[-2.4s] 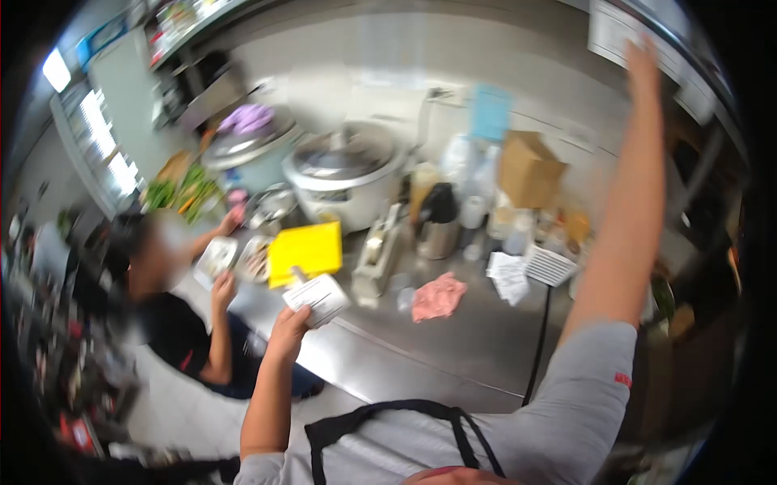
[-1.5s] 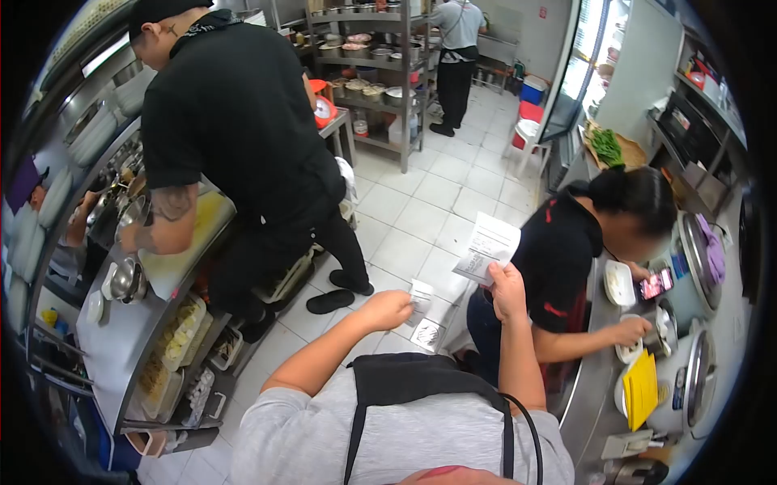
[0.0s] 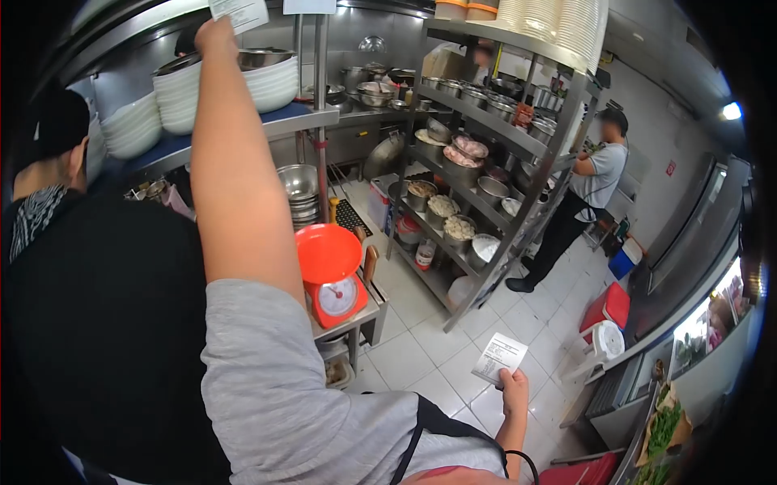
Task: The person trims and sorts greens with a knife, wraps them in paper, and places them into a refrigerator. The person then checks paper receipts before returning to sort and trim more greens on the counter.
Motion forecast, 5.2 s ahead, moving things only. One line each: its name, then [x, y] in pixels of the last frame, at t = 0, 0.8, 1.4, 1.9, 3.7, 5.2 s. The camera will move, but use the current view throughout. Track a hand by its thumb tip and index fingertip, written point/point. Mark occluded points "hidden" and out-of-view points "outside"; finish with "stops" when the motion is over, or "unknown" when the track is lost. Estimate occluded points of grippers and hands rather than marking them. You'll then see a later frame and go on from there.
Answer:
white paper receipt: [499, 359] [534, 287] [563, 233] [597, 163] hidden hidden
left hand: [230, 16]/[228, 15] [513, 97]/[512, 88] [562, 238]/[562, 231] [531, 179]/[521, 159] unknown
right hand: [503, 369]/[498, 365] [539, 298]/[534, 298] [577, 254]/[575, 238] [604, 175]/[606, 164] unknown

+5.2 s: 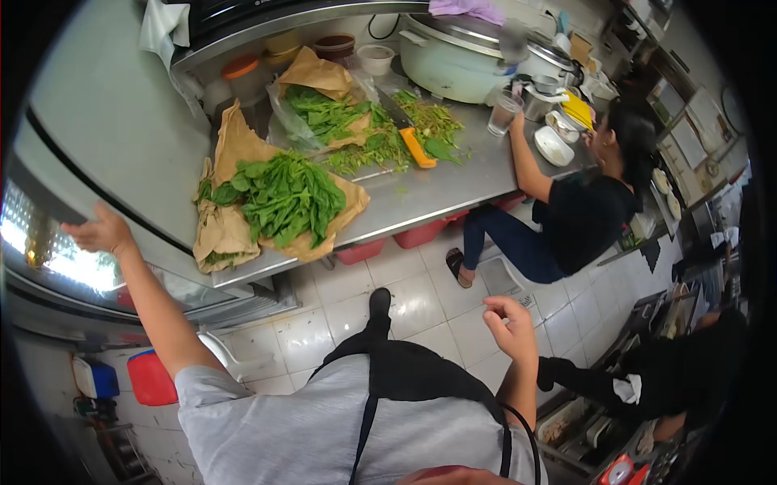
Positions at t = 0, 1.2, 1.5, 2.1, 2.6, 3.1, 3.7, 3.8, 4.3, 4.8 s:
knife with orange handle: [406, 130] [428, 121] [394, 123] [403, 134] [403, 141] [419, 129] [444, 127] [441, 129] [433, 138] [439, 137]
bunch of leafy greens: hidden hidden [324, 94] [321, 96] [288, 49] [351, 111] [389, 133] [389, 132] [392, 135] [334, 60]
left hand: [99, 199]/[67, 227] [344, 65]/[348, 57] [339, 87]/[335, 90] [328, 89]/[324, 90] [255, 43]/[255, 43] [366, 87]/[361, 83] [392, 126]/[386, 125] [391, 125]/[385, 125] [405, 128]/[396, 121] [327, 54]/[325, 54]
right hand: [488, 314]/[488, 302] [437, 151]/[438, 140] [414, 145]/[412, 136] [420, 155]/[419, 148] [419, 161]/[418, 152] [435, 155]/[433, 145] [466, 158]/[463, 140] [464, 161]/[460, 144] [446, 158]/[442, 145] [452, 159]/[449, 143]

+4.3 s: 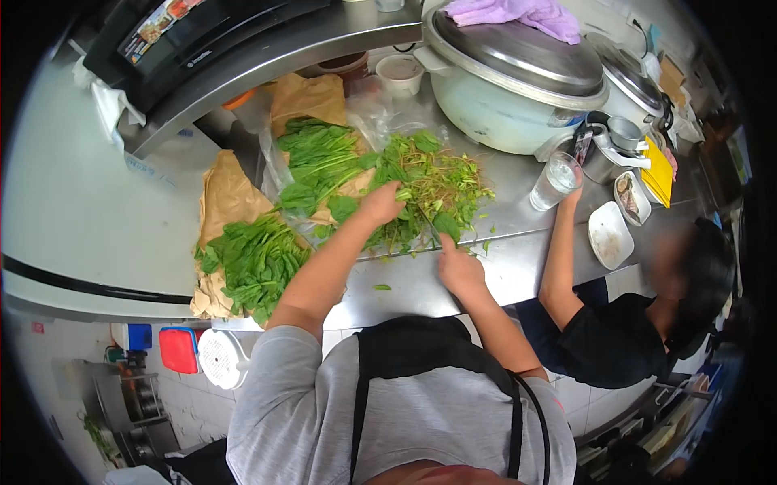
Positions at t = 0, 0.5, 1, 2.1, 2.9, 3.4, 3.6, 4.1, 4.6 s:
bunch of leafy greens: [379, 218] [238, 193] [249, 264] [238, 246] stops
bunch of leafy greens: hidden hidden hidden hidden [311, 170] [315, 169] [312, 163] [279, 163] [311, 176]
left hand: [402, 204]/[396, 188] [252, 154]/[255, 149] [268, 246]/[253, 230] [208, 220]/[206, 216] [335, 168]/[336, 165] [344, 176]/[342, 167] [313, 153]/[308, 149] [261, 114]/[261, 115] [355, 168]/[354, 161]

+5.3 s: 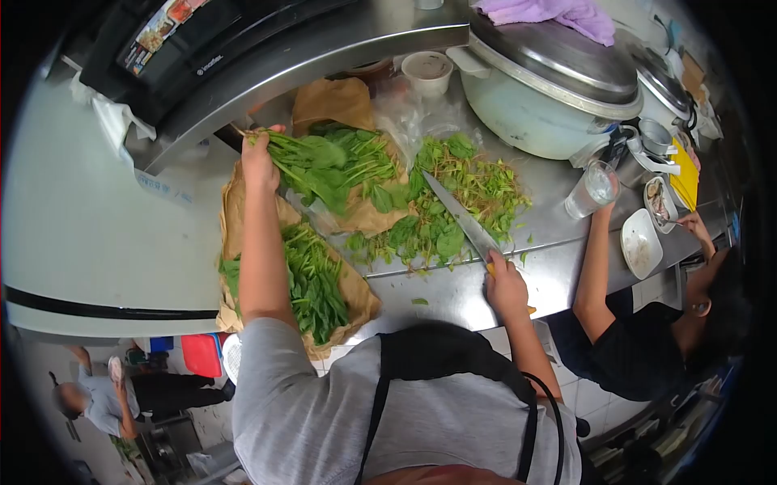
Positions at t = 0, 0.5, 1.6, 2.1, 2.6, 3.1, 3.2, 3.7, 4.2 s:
knife with orange handle: [471, 228] [471, 229] [471, 231] [470, 228] [479, 234] [475, 257] [472, 255] [471, 257] [469, 251]
bunch of leafy greens: [310, 165] [342, 183] [316, 194] [346, 189] [327, 177] [388, 246] [390, 247] stops
left hand: [261, 132]/[260, 126] [392, 165]/[378, 159] [329, 156]/[315, 145] [398, 171]/[391, 164] [303, 130]/[301, 126] [418, 208]/[413, 183] [422, 214]/[414, 185] [419, 217]/[411, 209] [418, 216]/[410, 212]
right hand: [490, 278]/[494, 254] [490, 277]/[495, 252] [491, 279]/[494, 255] [489, 278]/[493, 254] [493, 278]/[498, 257] [483, 288]/[486, 264] [485, 290]/[488, 266] [481, 291]/[484, 267] [484, 295]/[489, 277]

